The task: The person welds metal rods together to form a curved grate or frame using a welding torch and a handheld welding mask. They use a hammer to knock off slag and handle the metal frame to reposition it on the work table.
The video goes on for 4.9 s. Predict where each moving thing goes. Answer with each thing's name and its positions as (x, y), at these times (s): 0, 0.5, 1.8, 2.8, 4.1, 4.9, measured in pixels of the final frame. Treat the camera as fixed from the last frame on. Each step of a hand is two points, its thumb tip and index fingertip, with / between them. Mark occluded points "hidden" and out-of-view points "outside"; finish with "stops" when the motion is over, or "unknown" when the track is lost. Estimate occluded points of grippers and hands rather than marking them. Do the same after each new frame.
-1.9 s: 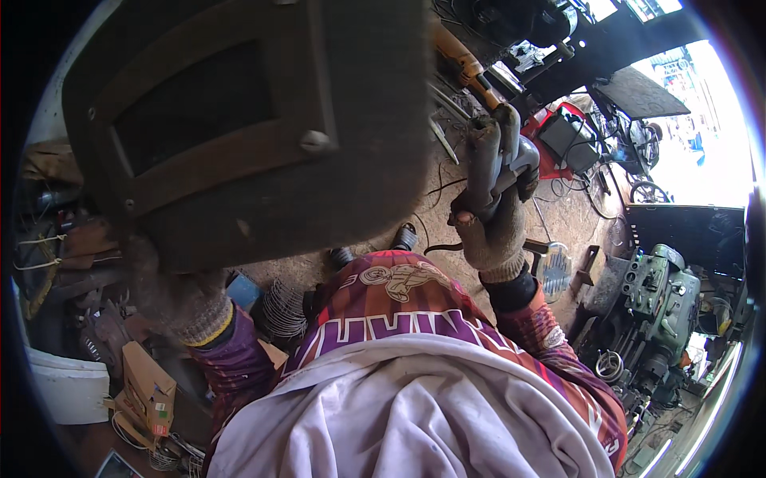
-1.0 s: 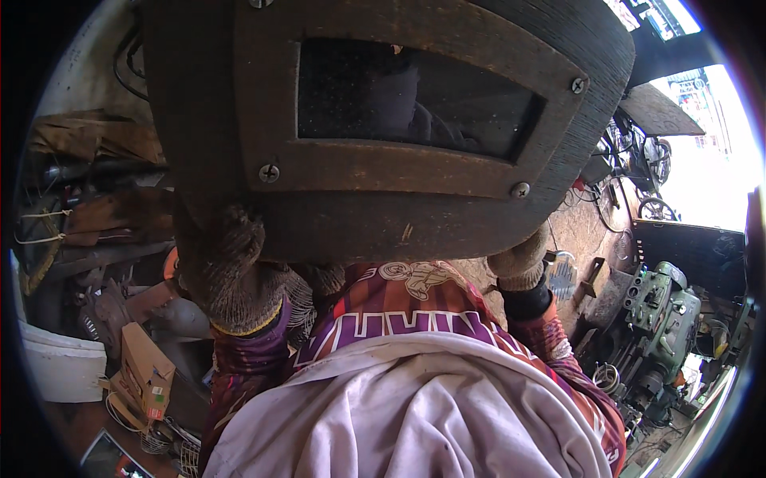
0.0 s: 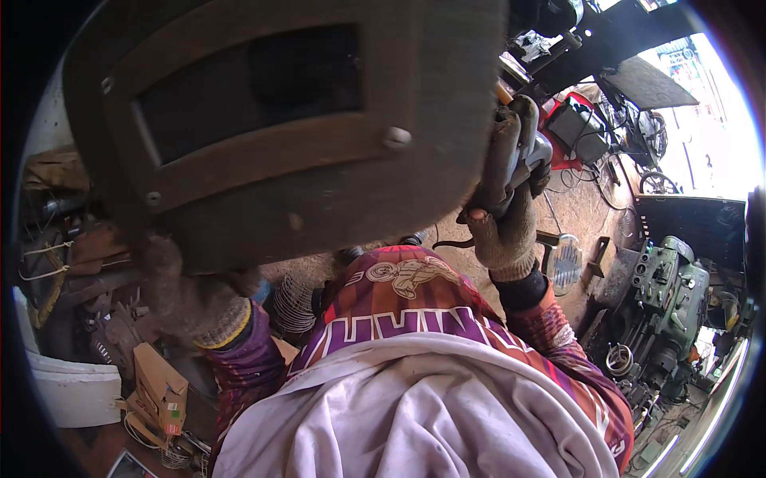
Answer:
handheld welding mask: (269, 108) (343, 112) (354, 127) (266, 247) (417, 186) (462, 173)
welding electrode holder with cable: (505, 155) (529, 169) hidden (628, 185) (661, 66) (573, 28)
left hand: (143, 268)/(152, 210) (249, 263)/(206, 232) (222, 286)/(189, 250) (179, 304)/(186, 270) (370, 234)/(356, 217) (445, 232)/(413, 218)
right hand: (467, 211)/(492, 166) (471, 201)/(487, 169) (478, 195)/(486, 168) (539, 186)/(541, 172) (632, 61)/(613, 52) (549, 32)/(558, 26)

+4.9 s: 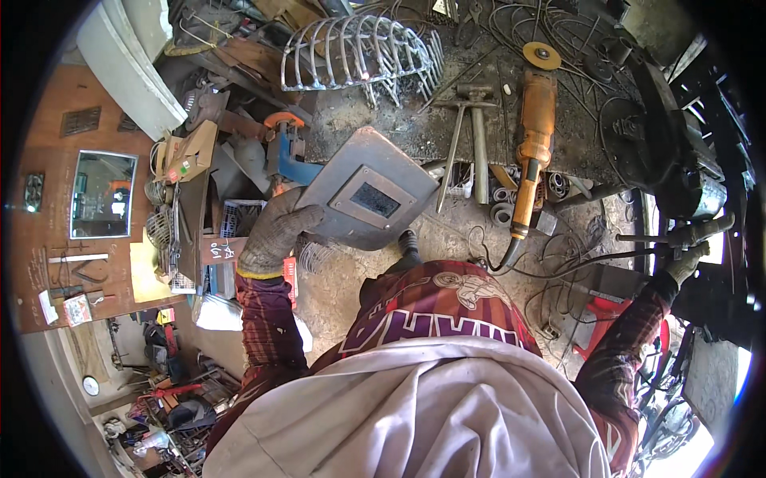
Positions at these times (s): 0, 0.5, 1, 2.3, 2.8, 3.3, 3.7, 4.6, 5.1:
handheld welding mask: (371, 194) (439, 99) (503, 84) (498, 92) stops
curved metal rod grate: (357, 54) (357, 54) (357, 54) (394, 56) (394, 62) (403, 62) (372, 56) (310, 75) (375, 88)
left hand: (322, 212)/(332, 193) (397, 158)/(395, 124) (490, 133)/(496, 102) (336, 29)/(345, 8) (359, 27)/(373, 11) (355, 26)/(368, 10) (334, 17)/outside (276, 40)/(292, 29) (329, 35)/(333, 27)
right hand: (687, 233)/(701, 237) (652, 280)/(656, 275) (593, 291)/(582, 286) (480, 315)/(484, 317) (463, 338)/(472, 333) (463, 323)/(476, 314) (463, 331)/(473, 325) (464, 322)/(476, 313) (480, 290)/(474, 294)

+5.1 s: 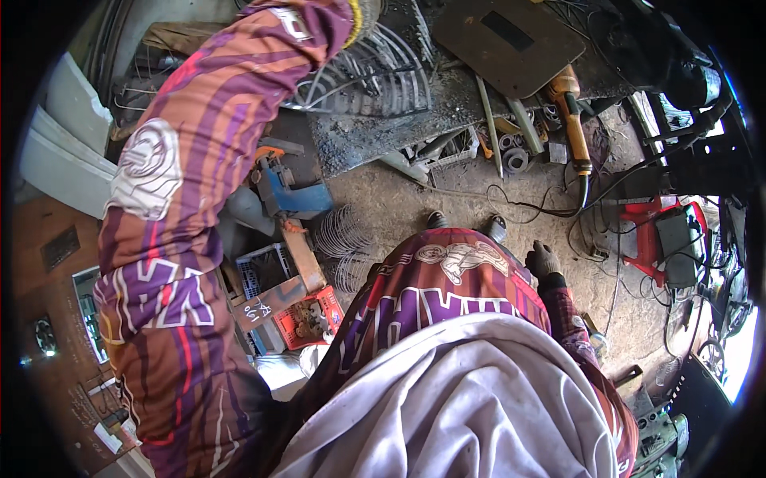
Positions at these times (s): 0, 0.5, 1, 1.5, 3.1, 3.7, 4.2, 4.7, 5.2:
curved metal rod grate: (365, 74) (378, 88) (379, 92) (333, 68) (392, 78) (380, 88) (380, 88) (389, 86) (381, 78)
left hand: (304, 26)/(302, 19) (357, 24)/(357, 11) (463, 48)/(466, 23) (574, 187)/(595, 142) (379, 251)/(377, 238) (378, 253)/(377, 240) (385, 240)/(385, 228) (385, 247)/(383, 236) (379, 271)/(376, 269)
right hand: (534, 241)/(530, 246) (548, 243)/(544, 250) (535, 185)/(532, 163) (401, 55)/(398, 42) (428, 36)/(428, 31) (488, 74)/(504, 53) (503, 116)/(515, 96) (401, 24)/(399, 12) (392, 10)/(390, 5)

